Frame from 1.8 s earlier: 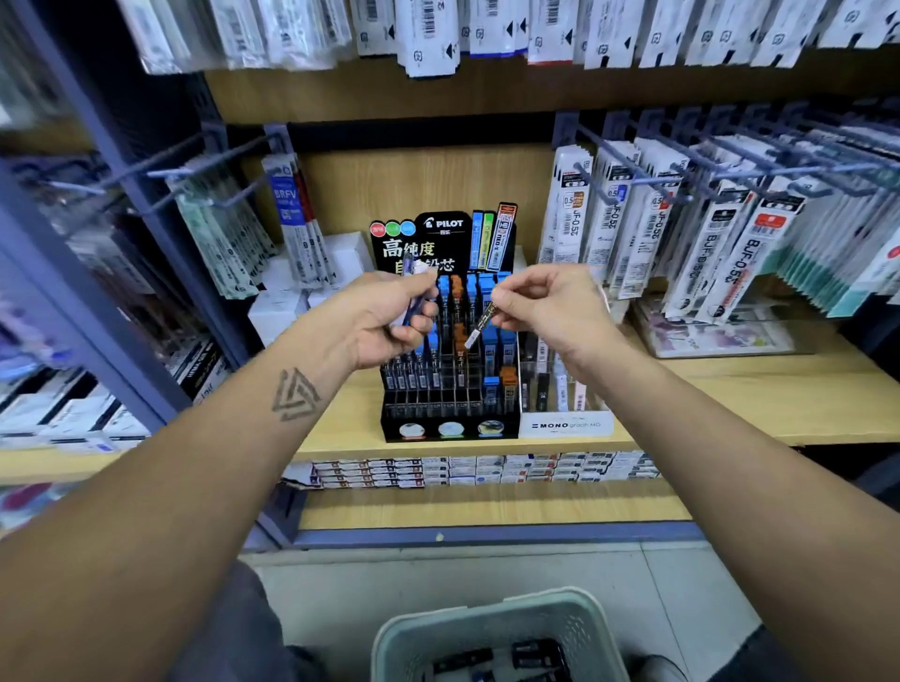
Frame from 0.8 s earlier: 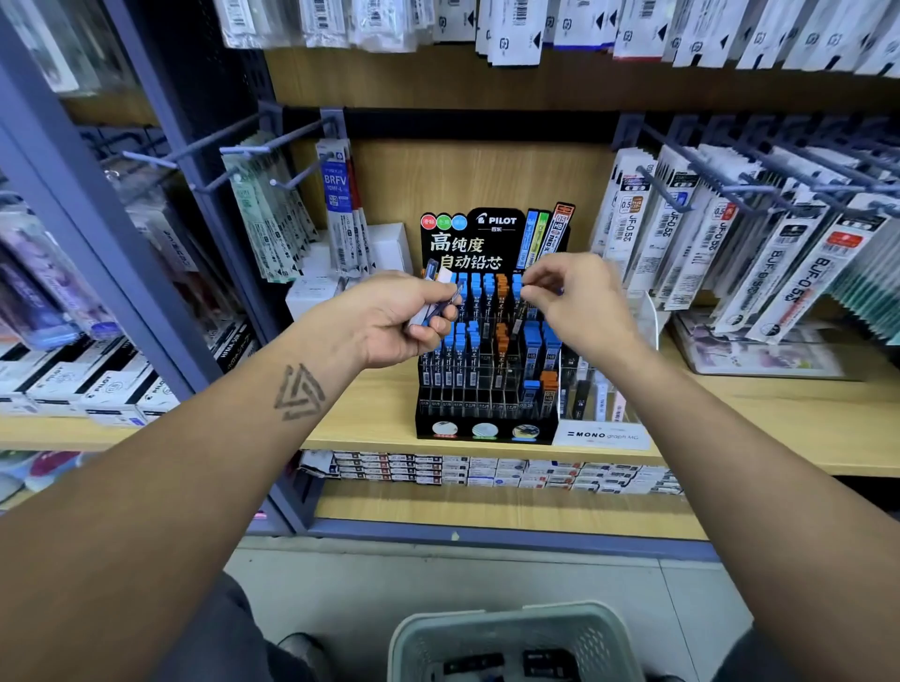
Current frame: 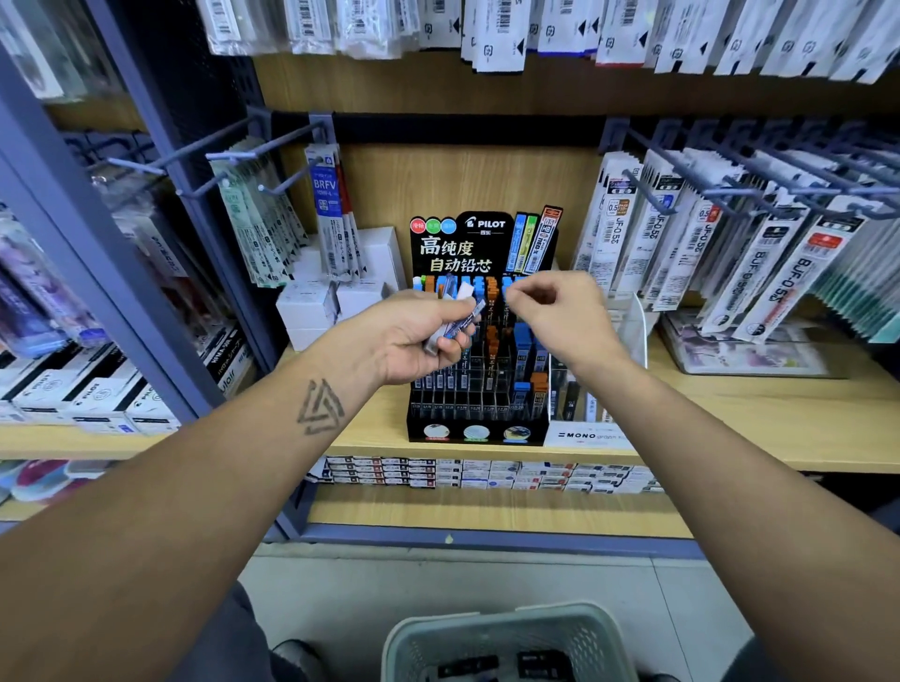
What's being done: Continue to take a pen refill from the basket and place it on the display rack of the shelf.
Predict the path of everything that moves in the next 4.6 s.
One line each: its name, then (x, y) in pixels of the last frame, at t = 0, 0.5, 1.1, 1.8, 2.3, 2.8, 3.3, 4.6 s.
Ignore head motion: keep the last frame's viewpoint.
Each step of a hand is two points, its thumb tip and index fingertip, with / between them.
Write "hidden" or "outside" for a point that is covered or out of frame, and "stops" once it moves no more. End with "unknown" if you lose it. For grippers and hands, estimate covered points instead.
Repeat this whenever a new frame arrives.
bunch of pastel and blue refill cases: (453, 307) (474, 314) (448, 298) (410, 288) (405, 287) (403, 287) (402, 287) (424, 283)
blue-capped lead refill case: (456, 326) (507, 321) (524, 279) (471, 336) (456, 356) (454, 380) (439, 369) (436, 389)
left hand: (475, 309)/(476, 320) (507, 316)/(512, 324) (473, 294)/(475, 298) (432, 294)/(431, 300) (428, 292)/(426, 300) (426, 293)/(423, 299) (425, 293)/(424, 301) (443, 292)/(440, 297)
right hand: (512, 295)/(506, 299) (529, 315)/(527, 292) (511, 276)/(506, 279) (481, 314)/(477, 304) (462, 337)/(459, 335) (465, 359)/(454, 364) (445, 352)/(438, 356) (506, 319)/(497, 320)

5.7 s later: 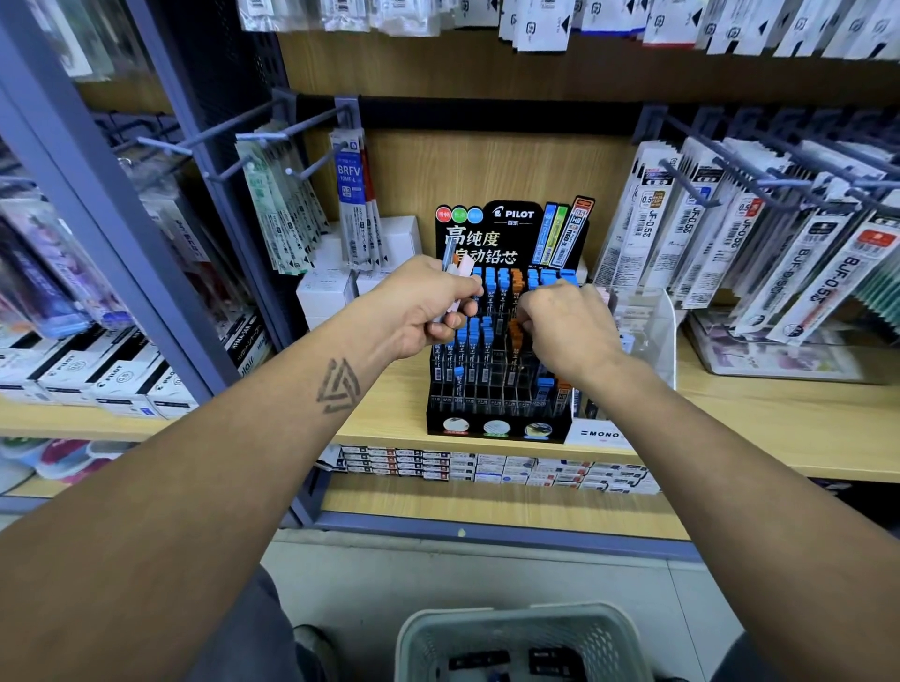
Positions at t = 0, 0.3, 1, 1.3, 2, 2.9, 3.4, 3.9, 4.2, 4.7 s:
bunch of pastel and blue refill cases: (457, 277) (458, 279) (490, 318) (498, 324) (589, 306) (598, 321) (593, 314) (584, 325) (584, 325) (566, 294)
pink lead refill case: hidden hidden (518, 323) (538, 311) (660, 317) (643, 402) stops
pale grey lead refill case: hidden hidden hidden hidden hidden hidden (625, 321) (628, 336) (626, 351) (631, 383)
left hand: (476, 288)/(473, 294) (478, 289)/(476, 297) (530, 310)/(546, 323) (531, 313)/(544, 329) (619, 298)/(629, 310) (617, 315)/(628, 321) (622, 325)/(636, 337) (611, 345)/(621, 355) (605, 354)/(593, 351) (587, 321)/(577, 315)
right hand: (551, 322)/(531, 323) (550, 320)/(532, 319) (528, 294)/(523, 290) (557, 291)/(549, 291) (687, 316)/(685, 311) (657, 393)/(646, 393) (653, 354)/(645, 353) (632, 323)/(627, 307) (641, 341)/(643, 332) (635, 366)/(628, 355)

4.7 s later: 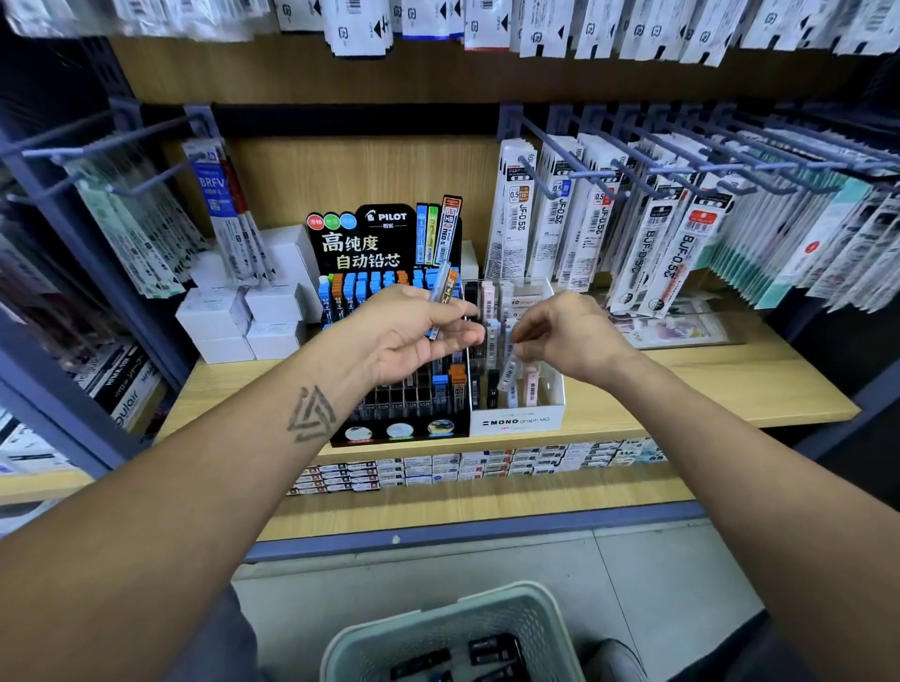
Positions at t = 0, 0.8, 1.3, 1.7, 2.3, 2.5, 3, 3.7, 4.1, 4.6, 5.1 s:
bunch of pastel and blue refill cases: (443, 291) (448, 296) (452, 297) (466, 309) hidden hidden hidden hidden hidden hidden hidden
pale grey lead refill case: (509, 370) (556, 366) (549, 383) (549, 387) stops
orange-capped lead refill case: hidden hidden hidden hidden (472, 332) (479, 324) (415, 313) (412, 338) (406, 349) (426, 321) (419, 338)
blue-capped lead refill case: hidden hidden hidden hidden (464, 317) (458, 312) (342, 287) (317, 284) (336, 288) (348, 285) (350, 285)
left hand: (462, 316)/(459, 310) (468, 317)/(480, 322) (473, 319)/(486, 326) (487, 332)/(498, 340) (483, 345)/(508, 349) (473, 343)/(494, 351) (364, 317)/(380, 327) (339, 312)/(355, 321) (351, 318)/(367, 327) (368, 313)/(382, 321) (372, 316)/(386, 323)
right hand: (519, 353)/(512, 343) (564, 342)/(552, 342) (552, 365)/(539, 364) (550, 365)/(539, 363) (472, 321)/(473, 323) (478, 317)/(485, 312) (434, 288)/(431, 277) (405, 308)/(403, 305) (400, 324)/(399, 322) (431, 289)/(426, 289) (417, 318)/(412, 314)

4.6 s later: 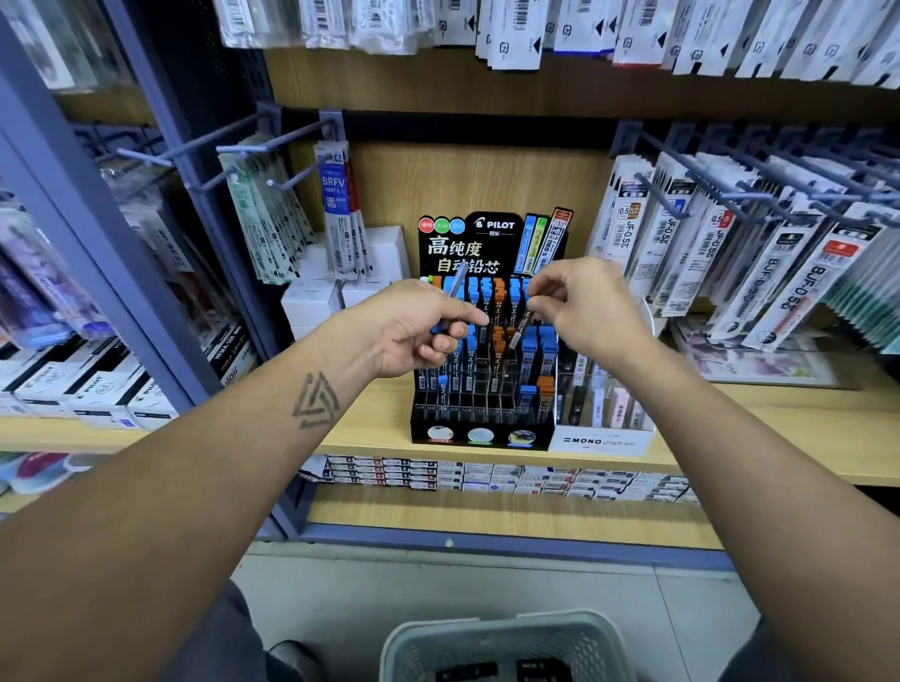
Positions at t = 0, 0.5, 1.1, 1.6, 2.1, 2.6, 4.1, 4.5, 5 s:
orange-capped lead refill case: (519, 330) (506, 346) hidden hidden hidden hidden (511, 348) stops
blue-capped lead refill case: (454, 288) (456, 289) (519, 341) (526, 316) (489, 306) (445, 358) hidden hidden hidden
left hand: (471, 318)/(481, 326) (475, 321)/(484, 329) (536, 347)/(553, 364) (510, 318)/(531, 311) (432, 294)/(444, 291) (419, 304)/(436, 311) (489, 681)/outside outside outside
right hand: (533, 300)/(528, 300) (512, 327)/(507, 323) (537, 312)/(533, 307) (537, 339)/(542, 327) (489, 291)/(489, 277) (448, 361)/(448, 352) outside outside outside

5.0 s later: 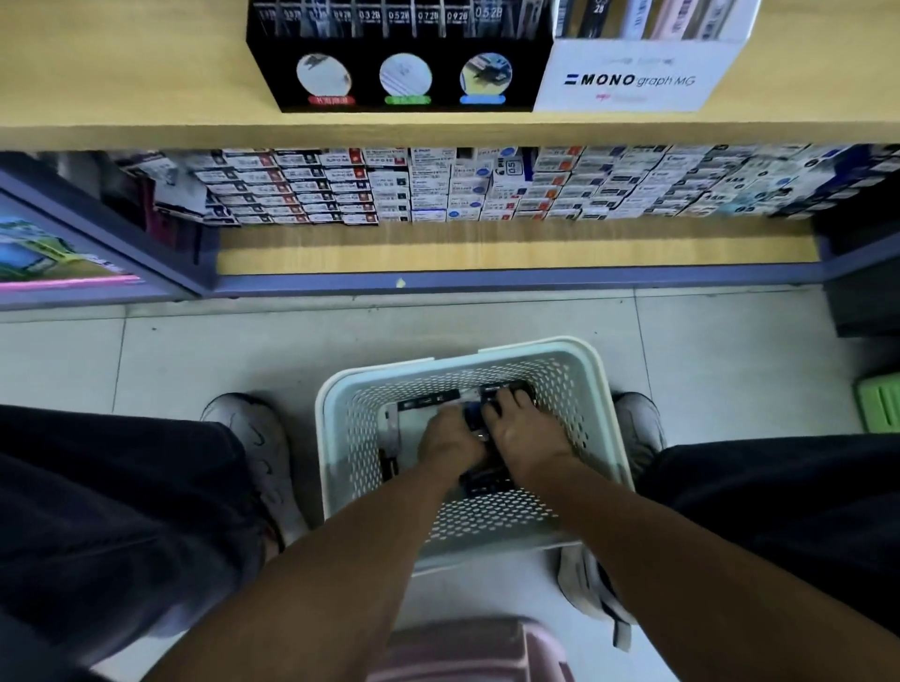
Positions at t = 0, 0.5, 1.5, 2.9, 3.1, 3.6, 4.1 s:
bunch of mostly dark refill cases: hidden (454, 405) (441, 421) (463, 228) (514, 6) outside outside
dark grey lead refill case: hidden hidden hidden (541, 202) (585, 89) outside outside
left hand: (490, 446)/(473, 433) (444, 430)/(435, 423) (456, 396)/(465, 416) (528, 246)/(514, 249) (611, 41)/(591, 83) outside outside
right hand: (509, 439)/(492, 403) (487, 465)/(480, 402) (450, 462)/(437, 433) (549, 236)/(536, 201) (625, 7)/outside outside outside

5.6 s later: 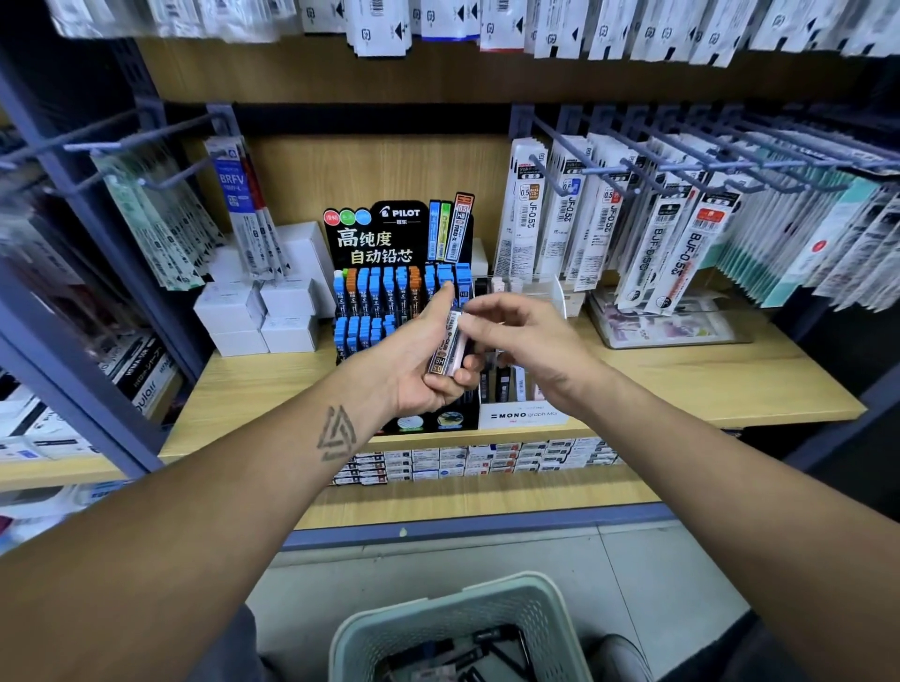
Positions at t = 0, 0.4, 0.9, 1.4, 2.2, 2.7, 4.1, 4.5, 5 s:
bunch of mostly dark refill cases: (449, 345) (457, 351) (472, 339) (486, 332) (470, 298) (482, 301) (489, 308) (492, 336) (471, 340)
pink lead refill case: hidden (468, 351) (490, 322) (522, 298) (525, 313) (534, 318) (540, 378) (542, 384) hidden
left hand: (459, 288)/(476, 349) (489, 308)/(492, 340) (495, 297)/(504, 326) (510, 294)/(508, 329) (502, 313)/(492, 320) (516, 337)/(498, 329) (528, 345)/(511, 341) (509, 294)/(516, 342) (492, 314)/(505, 335)
right hand: (463, 324)/(462, 314) (481, 333)/(478, 315) (486, 341)/(488, 313) (528, 284)/(532, 274) (541, 332)/(533, 309) (557, 319)/(547, 303) (555, 371)/(544, 371) (524, 321)/(521, 330) (498, 327)/(501, 329)

